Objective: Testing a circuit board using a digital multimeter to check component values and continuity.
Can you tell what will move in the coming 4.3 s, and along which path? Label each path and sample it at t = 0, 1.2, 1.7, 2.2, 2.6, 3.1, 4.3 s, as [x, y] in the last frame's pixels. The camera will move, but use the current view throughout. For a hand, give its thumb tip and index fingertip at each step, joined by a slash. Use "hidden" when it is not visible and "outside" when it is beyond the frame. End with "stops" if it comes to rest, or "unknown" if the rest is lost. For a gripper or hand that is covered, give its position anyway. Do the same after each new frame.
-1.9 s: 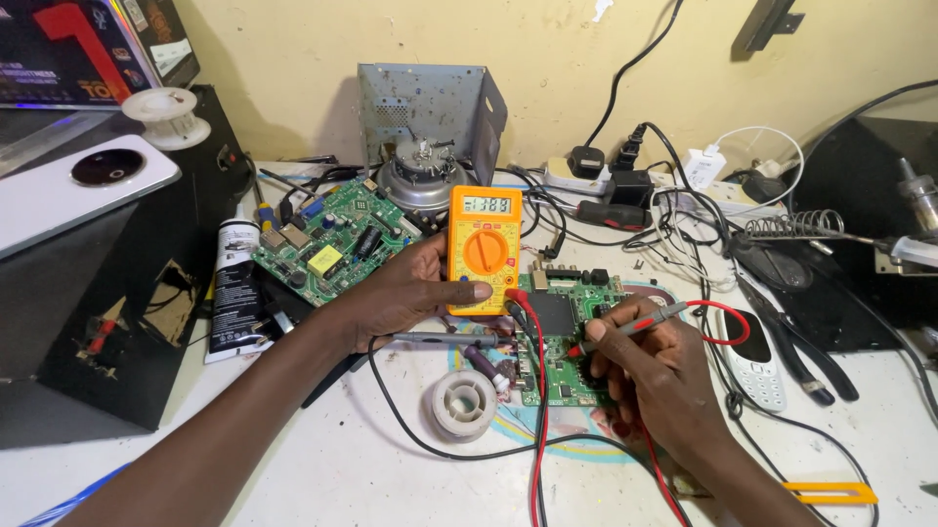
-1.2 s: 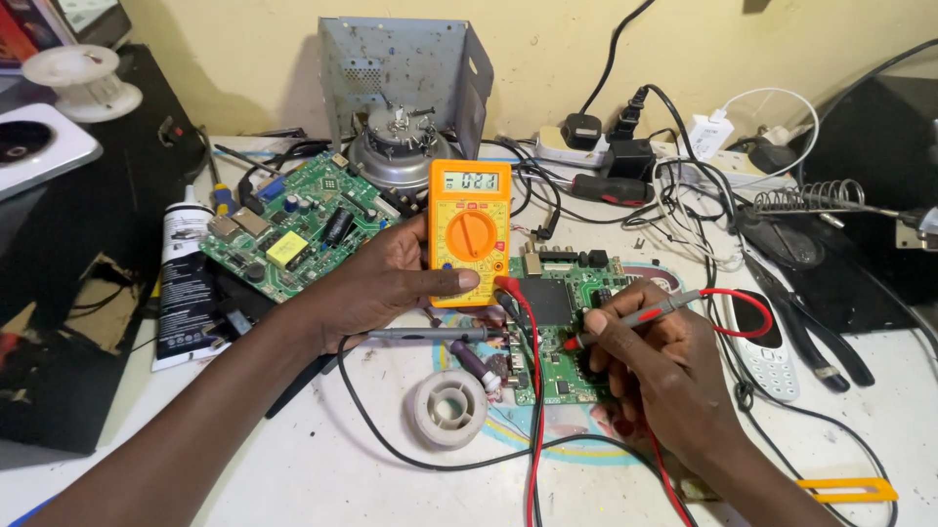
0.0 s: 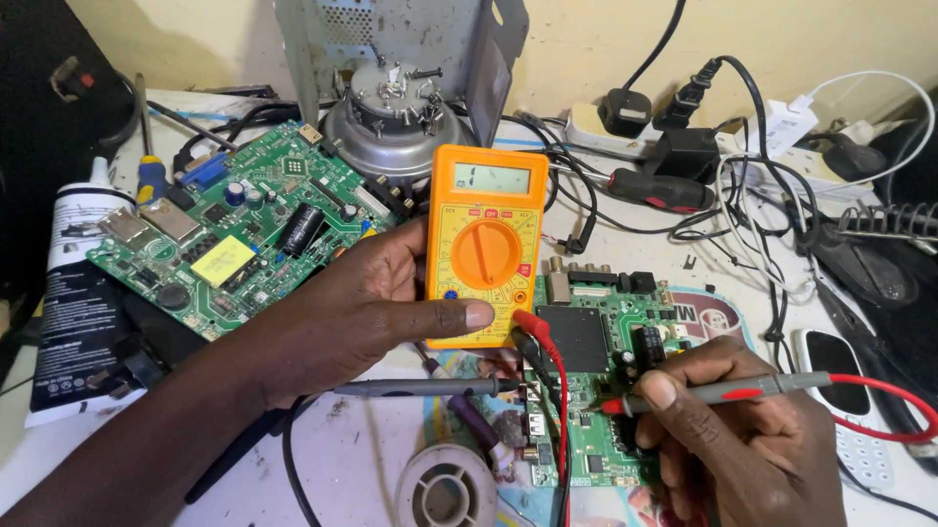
orange digital multimeter: [485, 249] [487, 247] [484, 244] [472, 236] [463, 230] [473, 242] [478, 256]
red and grey test probe: [721, 392] [723, 395] [737, 401] [739, 393] [759, 398] [719, 389] [705, 389]
left hand: [484, 313]/[509, 251] [487, 312]/[511, 250] [486, 311]/[505, 237] [471, 296]/[497, 231] [464, 290]/[492, 219] [468, 300]/[494, 229] [478, 316]/[498, 250]
right hand: [649, 372]/[655, 398] [650, 381]/[652, 404] [661, 374]/[657, 415] [683, 368]/[677, 399] [695, 371]/[684, 391] [662, 374]/[651, 397] [643, 377]/[653, 410]

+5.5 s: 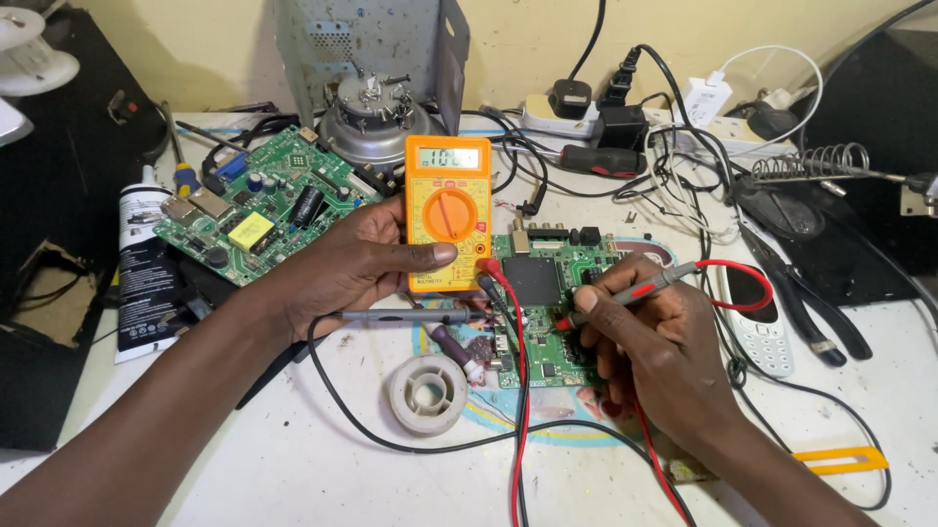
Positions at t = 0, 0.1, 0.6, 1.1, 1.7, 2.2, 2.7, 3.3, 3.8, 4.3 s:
red and grey test probe: [627, 296] [626, 293] [626, 296] [647, 318] [708, 355] [688, 375] [665, 378] stops
right hand: [582, 290]/[593, 323] [582, 292]/[588, 324] [578, 292]/[588, 333] [578, 328]/[598, 315] [618, 346]/[652, 348] [611, 367]/[640, 372] [590, 374]/[612, 383] [587, 376]/[606, 385] [583, 377]/[611, 387] [589, 376]/[624, 383]

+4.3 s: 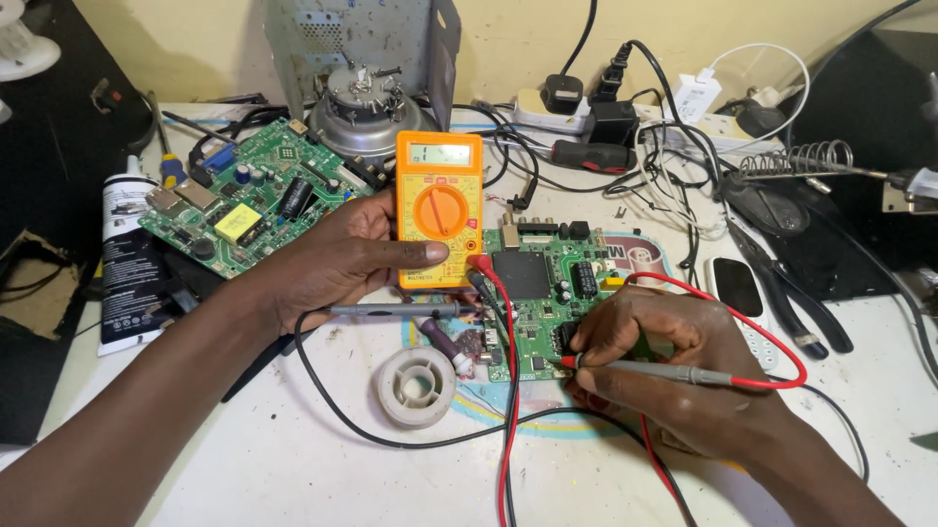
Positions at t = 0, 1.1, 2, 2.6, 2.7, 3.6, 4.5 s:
red and grey test probe: [651, 369] [660, 372] [644, 366] [644, 284] [654, 277] [618, 317] [619, 318]
right hand: [581, 373]/[615, 380] [595, 366]/[613, 373] [588, 368]/[575, 359] [607, 303]/[600, 308] [614, 295]/[612, 302] [588, 341]/[581, 347] [583, 345]/[574, 343]

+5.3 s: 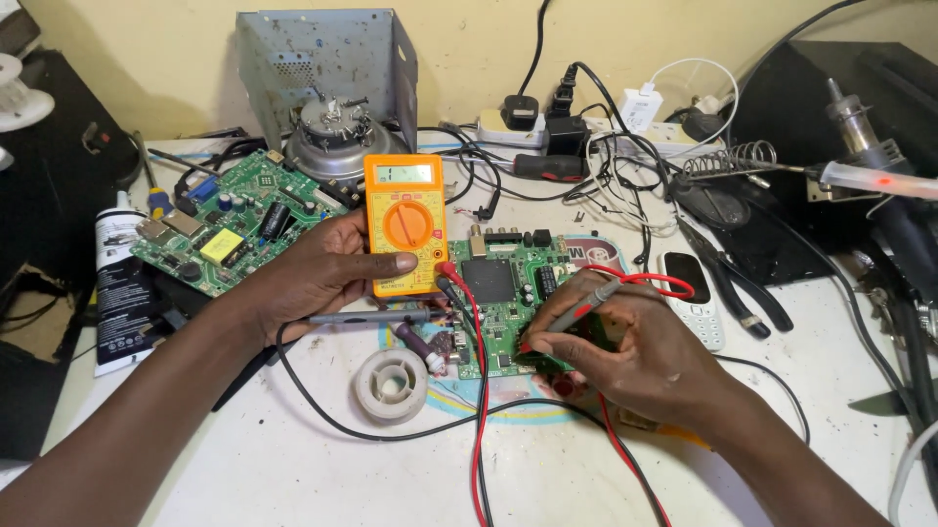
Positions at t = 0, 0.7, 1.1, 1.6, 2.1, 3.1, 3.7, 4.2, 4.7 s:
red and grey test probe: [575, 313] [574, 312] [605, 274] [590, 278] [589, 282] [589, 281] [589, 280] [591, 280] [583, 283]
right hand: [537, 335]/[532, 347] [535, 336]/[528, 342] [558, 291]/[560, 293] [543, 292]/[543, 301] stops

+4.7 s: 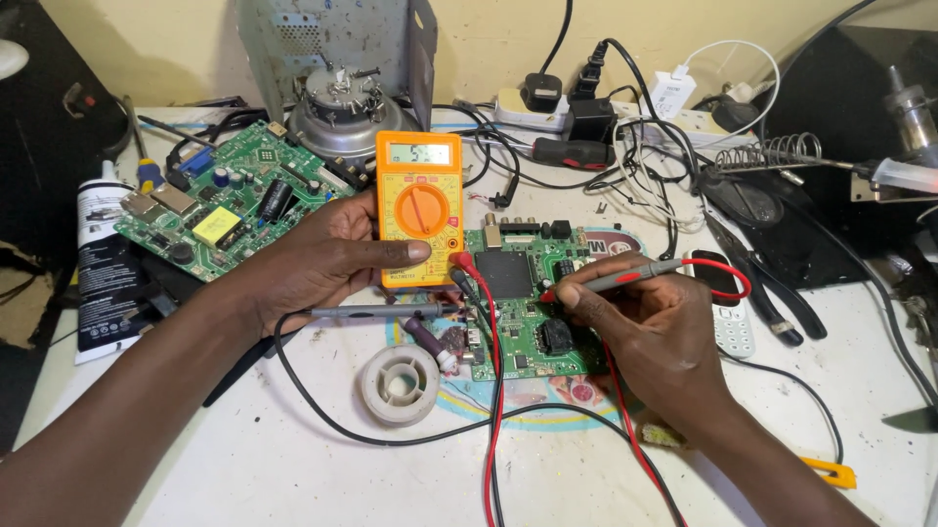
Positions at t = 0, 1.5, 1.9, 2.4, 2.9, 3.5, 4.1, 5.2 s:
red and grey test probe: [613, 280] [670, 253] [641, 267] [632, 276] [612, 321] [606, 317] [661, 280] [594, 395]
black and grey test probe: [381, 310] [381, 310] [381, 306] [366, 336] stops
green circuit board with black heatsink: [532, 297] [532, 297] [537, 296] [536, 300] [536, 300] [531, 259] stops
left hand: [420, 256]/[435, 211] [418, 252]/[438, 207] [410, 245]/[437, 206] [418, 252]/[453, 215] [418, 253]/[453, 215] [393, 208]/[435, 194] [408, 206]/[443, 197] [401, 203]/[436, 188]
right hand: [567, 289]/[564, 297] [615, 260]/[607, 247] [588, 290]/[594, 240] [589, 298]/[582, 246] [576, 349]/[557, 317] [600, 319]/[566, 301] [614, 276]/[597, 250] [544, 341]/[573, 373]

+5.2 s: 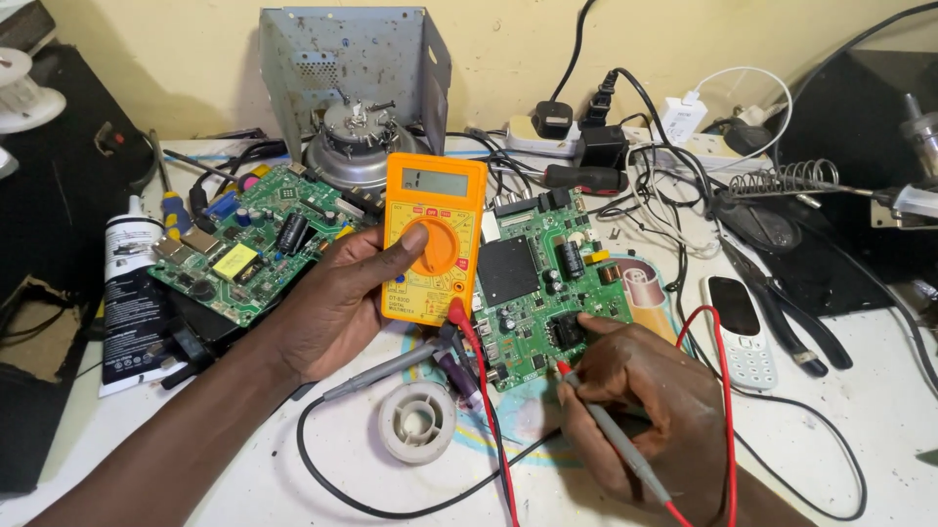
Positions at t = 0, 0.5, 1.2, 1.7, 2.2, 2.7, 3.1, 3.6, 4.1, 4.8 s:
red and grey test probe: [616, 436] [636, 417] [623, 417] [622, 410] [617, 408] [635, 412] stops
left hand: [419, 239]/[452, 221] [434, 258]/[455, 231] stops
right hand: [564, 379]/[594, 412] [577, 371]/[603, 400] [569, 368]/[597, 399] [571, 363]/[598, 391] [565, 365]/[596, 392] [572, 378]/[601, 406] [575, 376]/[607, 406] stops

